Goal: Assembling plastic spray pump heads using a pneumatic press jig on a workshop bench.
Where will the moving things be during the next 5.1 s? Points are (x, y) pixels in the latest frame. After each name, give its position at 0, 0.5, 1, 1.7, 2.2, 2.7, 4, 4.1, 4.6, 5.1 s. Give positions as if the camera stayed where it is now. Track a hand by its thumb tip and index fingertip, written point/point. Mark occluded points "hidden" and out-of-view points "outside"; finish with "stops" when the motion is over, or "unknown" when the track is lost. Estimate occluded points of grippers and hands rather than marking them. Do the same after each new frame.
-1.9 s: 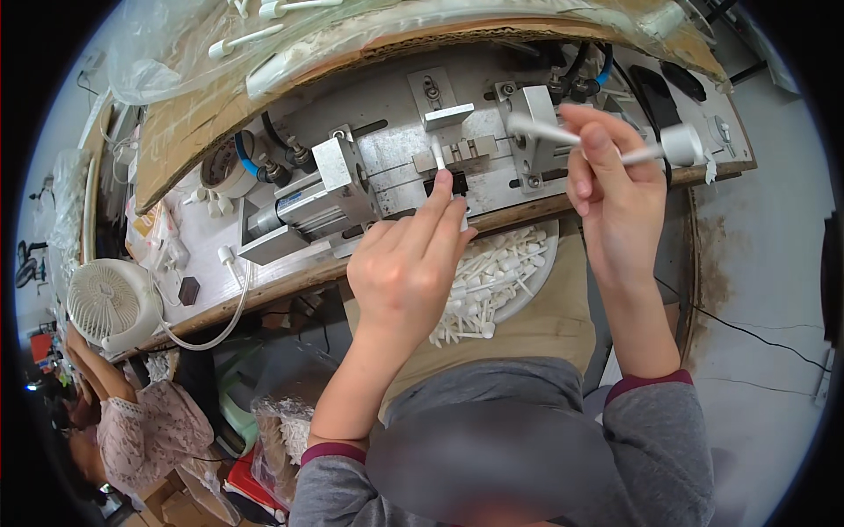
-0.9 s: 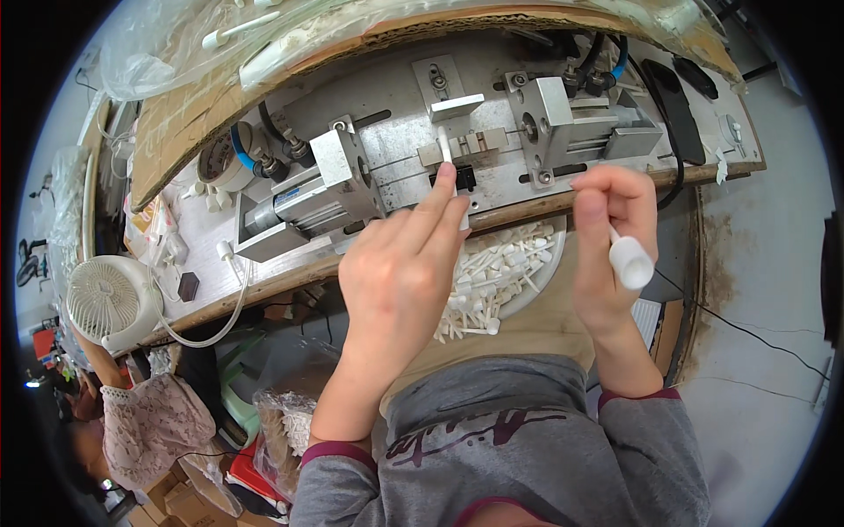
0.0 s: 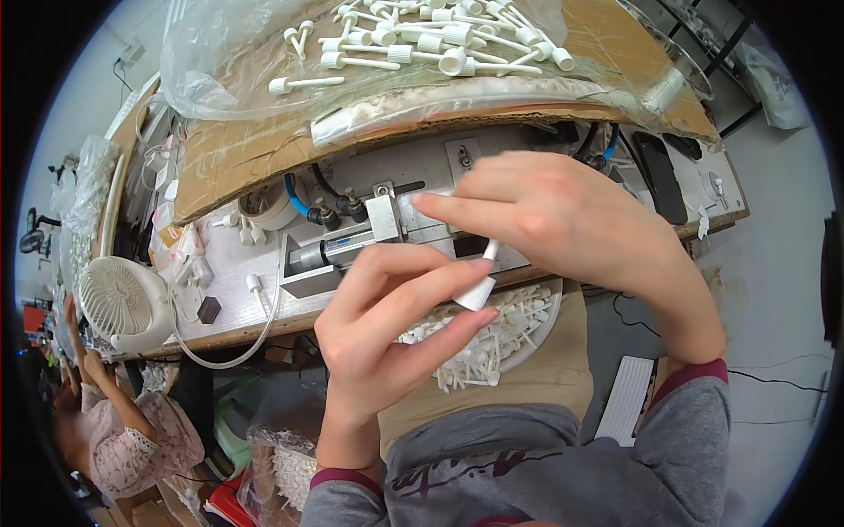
white plastic cap with stem: (481, 277) (469, 241) (470, 225) hidden hidden hidden hidden hidden hidden hidden
white plastic cap with stem: hidden hidden hidden (462, 247) (470, 234) (468, 221) hidden hidden hidden hidden
white plastic cap with stem: hidden hidden hidden hidden (570, 250) (543, 274) (474, 243) (474, 243) hidden hidden
white plastic cap with stem: hidden hidden hidden (492, 304) (606, 273) (566, 305) (534, 305) (526, 316) (470, 231) (475, 243)
white plastic cap with stem: hidden hidden hidden hidden (591, 293) hidden (555, 310) (540, 304) (575, 278) (528, 295)
white plastic cap with stem: hidden hidden hidden (495, 358) (635, 315) (585, 340) (564, 347) (555, 353) (596, 311) (559, 357)
left hand: (473, 306)/(469, 259) (481, 292)/(480, 264) (481, 283)/(482, 256) (470, 274)/(463, 225) (485, 295)/(479, 267) (491, 291)/(489, 256) (511, 330)/(514, 280) (526, 352)/(523, 299) (477, 281)/(481, 256) (526, 336)/(535, 284)
right hand: (486, 237)/(430, 203) (460, 70)/(441, 36) (444, 49)/(454, 19) (482, 267)/(474, 239) (535, 250)/(546, 225) (541, 270)/(541, 237) (534, 287)/(531, 251) (523, 295)/(513, 252) (559, 261)/(557, 233) (529, 290)/(532, 271)

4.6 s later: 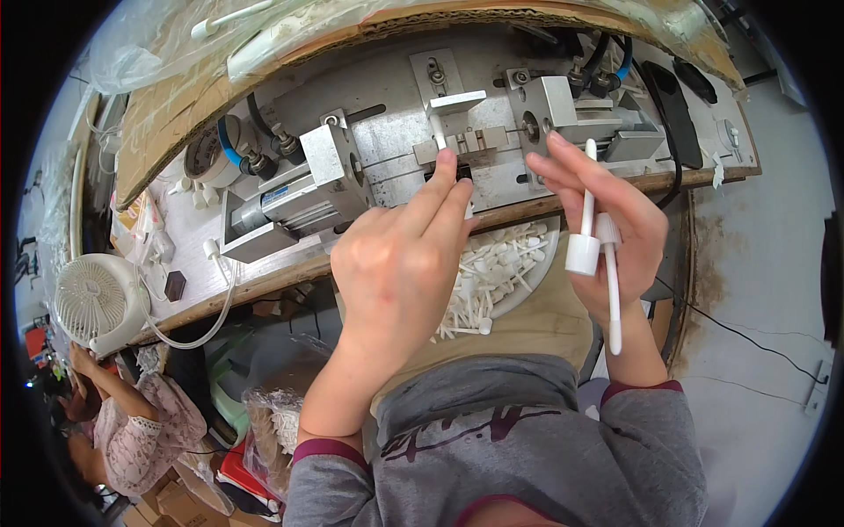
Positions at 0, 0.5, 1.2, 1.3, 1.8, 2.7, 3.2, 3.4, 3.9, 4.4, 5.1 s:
white plastic cap with stem: (585, 224) (524, 244) (445, 151) (440, 150) hidden hidden hidden hidden hidden hidden hidden
white plastic cap with stem: (612, 270) (562, 324) (657, 191) (633, 193) (437, 169) (444, 184) hidden hidden hidden hidden hidden
white plastic cap with stem: hidden hidden hidden hidden hidden outside (461, 175) (445, 174) (444, 154) (446, 171) hidden
white plastic cap with stem: hidden hidden hidden hidden hidden hidden (554, 216) (600, 143) (611, 166) (575, 167) (447, 150)
left hand: (460, 222)/(463, 192) (521, 296)/(533, 232) (464, 224)/(463, 186) (486, 230)/(481, 178) (448, 244)/(446, 208) (489, 230)/(458, 166) (472, 243)/(471, 194) (437, 233)/(445, 203) (449, 224)/(449, 198) (538, 248)/(544, 193) (466, 227)/(462, 198)
right hand: (564, 199)/(563, 163) (525, 235)/(528, 211) (673, 160)/(566, 140) (645, 161)/(544, 104) outside unknown

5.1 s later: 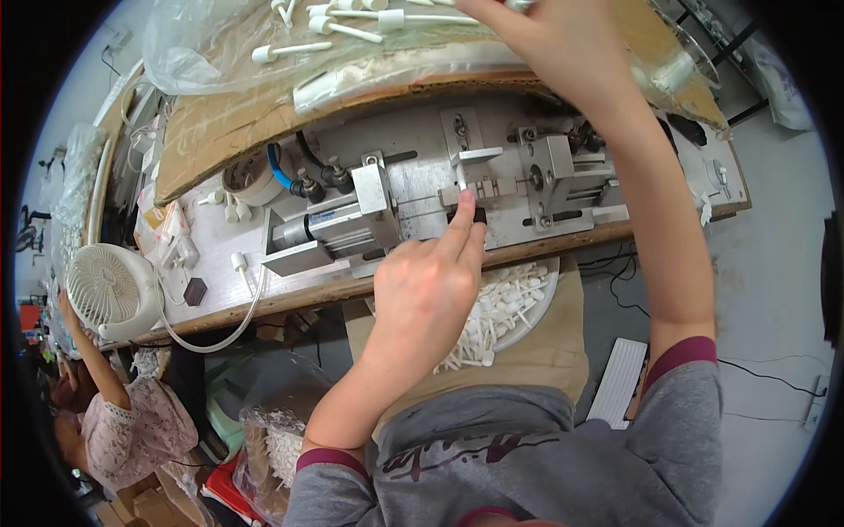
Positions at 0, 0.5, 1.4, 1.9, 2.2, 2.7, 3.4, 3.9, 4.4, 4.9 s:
white plastic cap with stem: hidden hidden (431, 227) (456, 216) (452, 217) (466, 225) hidden hidden hidden hidden
white plastic cap with stem: hidden hidden hidden hidden hidden hidden hidden (567, 84) (533, 194) (473, 216)
left hand: (478, 261)/(477, 236) (473, 258)/(472, 234) (429, 276)/(425, 226) (459, 254)/(460, 228) (461, 253)/(457, 225) (478, 288)/(473, 254) (369, 29)/(385, 8) (401, 25)/(400, 21) (397, 27)/(400, 16) (412, 72)/(408, 59)
right hand: outside outside (697, 198)/(691, 183) (714, 189)/(712, 187) (694, 177)/(698, 179) (648, 90)/(650, 79) (501, 7)/outside (552, 86)/(542, 53) (521, 227)/(510, 188) (487, 259)/(481, 239)

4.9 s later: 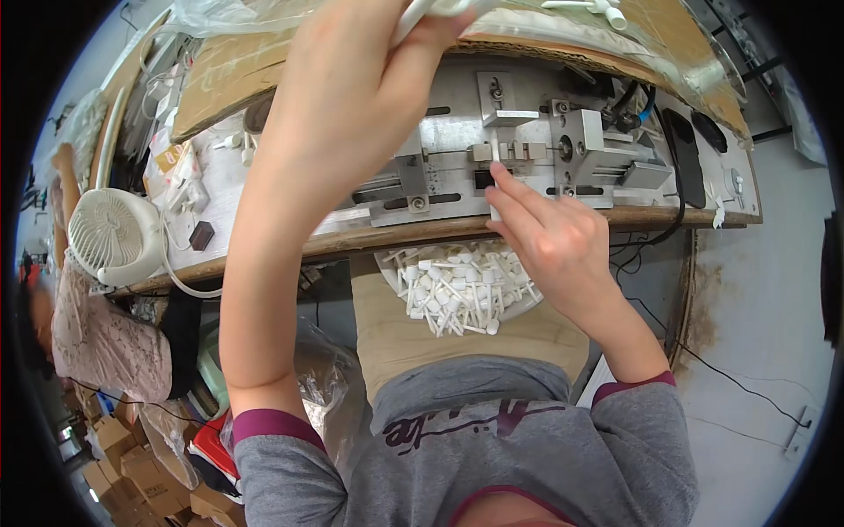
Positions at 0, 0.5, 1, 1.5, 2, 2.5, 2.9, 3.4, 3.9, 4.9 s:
white plastic cap with stem: hidden hidden hidden hidden (554, 165) (508, 170) (498, 172) (498, 170) (496, 172) hidden
white plastic cap with stem: hidden hidden hidden hidden (468, 208) (440, 203) (454, 207) (444, 210) (503, 252) (495, 158)
white plastic cap with stem: (415, 16) (575, 135) (586, 240) (575, 267) (459, 188) (425, 189) (444, 196) (434, 198) (507, 259) (410, 197)
white plastic cap with stem: hidden (530, 81) (546, 166) (543, 207) (442, 257) (402, 261) (421, 271) (412, 276) (461, 314) (385, 252)
left hand: (471, 17)/(465, 6) (493, 169)/(494, 124) (507, 235)/(491, 201) (492, 276)/(488, 238) (451, 236)/(449, 201) (433, 220)/(434, 192) (445, 228)/(436, 192) (430, 225)/(432, 195) (486, 261)/(496, 222) (411, 208)/(441, 197)
right hand: (506, 223)/(504, 201) (522, 209)/(516, 167) (538, 213)/(546, 168) (510, 266)/(527, 223) (541, 213)/(539, 198) (519, 205)/(538, 211) (489, 210)/(513, 220) (488, 209)/(516, 225) (501, 250)/(486, 212) (506, 218)/(501, 191)

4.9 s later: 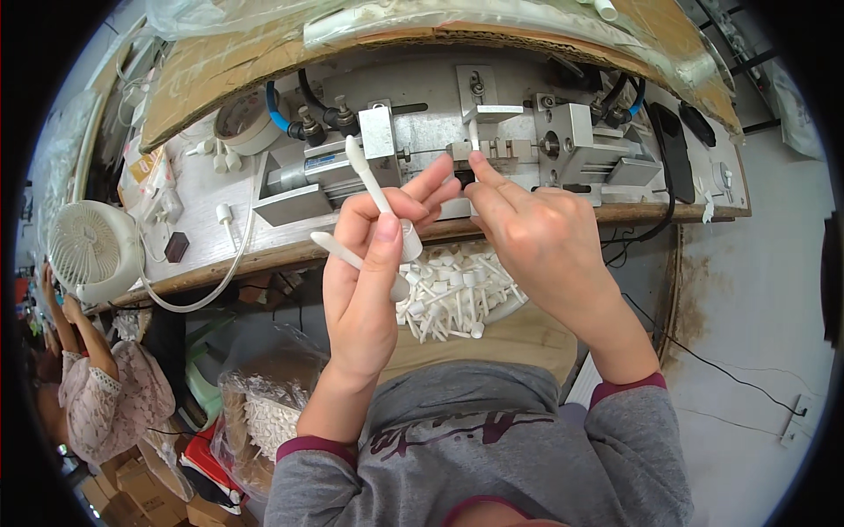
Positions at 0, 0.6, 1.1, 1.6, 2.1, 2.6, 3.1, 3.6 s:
white plastic cap with stem: (384, 204) (488, 182) (477, 176) hidden hidden hidden hidden hidden
white plastic cap with stem: (359, 263) (405, 258) (406, 220) (424, 195) (481, 161) (475, 156) hidden hidden
white plastic cap with stem: hidden hidden hidden hidden hidden hidden outside (472, 176)
left hand: (385, 216)/(417, 203) (427, 215)/(440, 172) (436, 268)/(415, 174) (434, 252)/(421, 196) (482, 225)/(488, 198) (482, 223)/(482, 195) (506, 217)/(498, 134) (490, 236)/(487, 184)
right hand: (488, 221)/(481, 192) (502, 224)/(507, 199) (500, 227)/(504, 218) (497, 202)/(498, 179) outside outside outside (589, 100)/(588, 42)

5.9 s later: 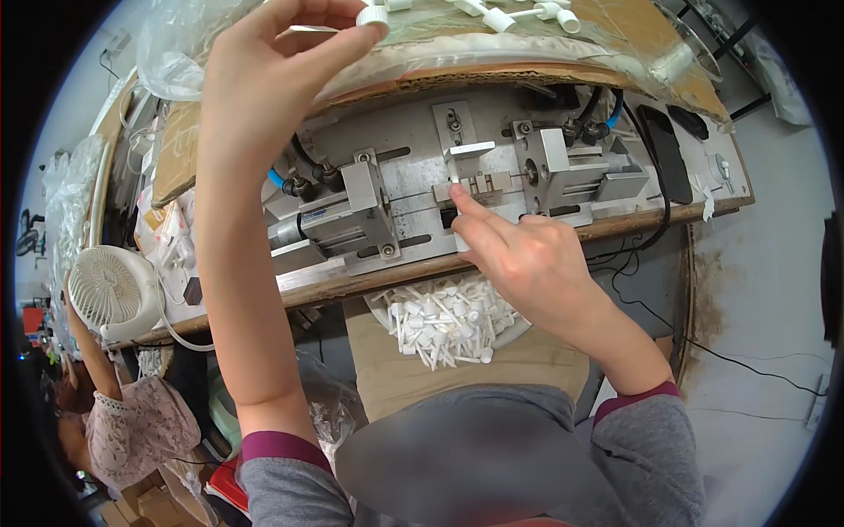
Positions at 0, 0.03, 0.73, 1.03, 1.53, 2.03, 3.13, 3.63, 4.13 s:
white plastic cap with stem: (373, 16) (377, 15) (463, 207) (460, 196) hidden hidden hidden hidden hidden
white plastic cap with stem: hidden hidden hidden hidden (494, 194) (574, 222) (462, 199) (453, 217) hidden
white plastic cap with stem: hidden hidden hidden hidden hidden hidden hidden (458, 137) (456, 220)
bunch of white stemmed caps: hidden hidden hidden hidden hidden hidden outside (577, 142) (613, 165)
left hand: (380, 29)/(361, 16) (381, 31)/(363, 14) (471, 262)/(468, 235) (472, 252)/(468, 224) (471, 247)/(456, 190) (470, 249)/(472, 223) (473, 252)/(469, 226) (402, 174)/(378, 98) (460, 265)/(462, 234)
right hand: (489, 250)/(488, 238) (490, 251)/(488, 238) (445, 2)/outside (452, 9)/outside (473, 199)/(470, 210) (583, 186)/(544, 204) outside (541, 173)/(514, 154) (576, 169)/(565, 146)

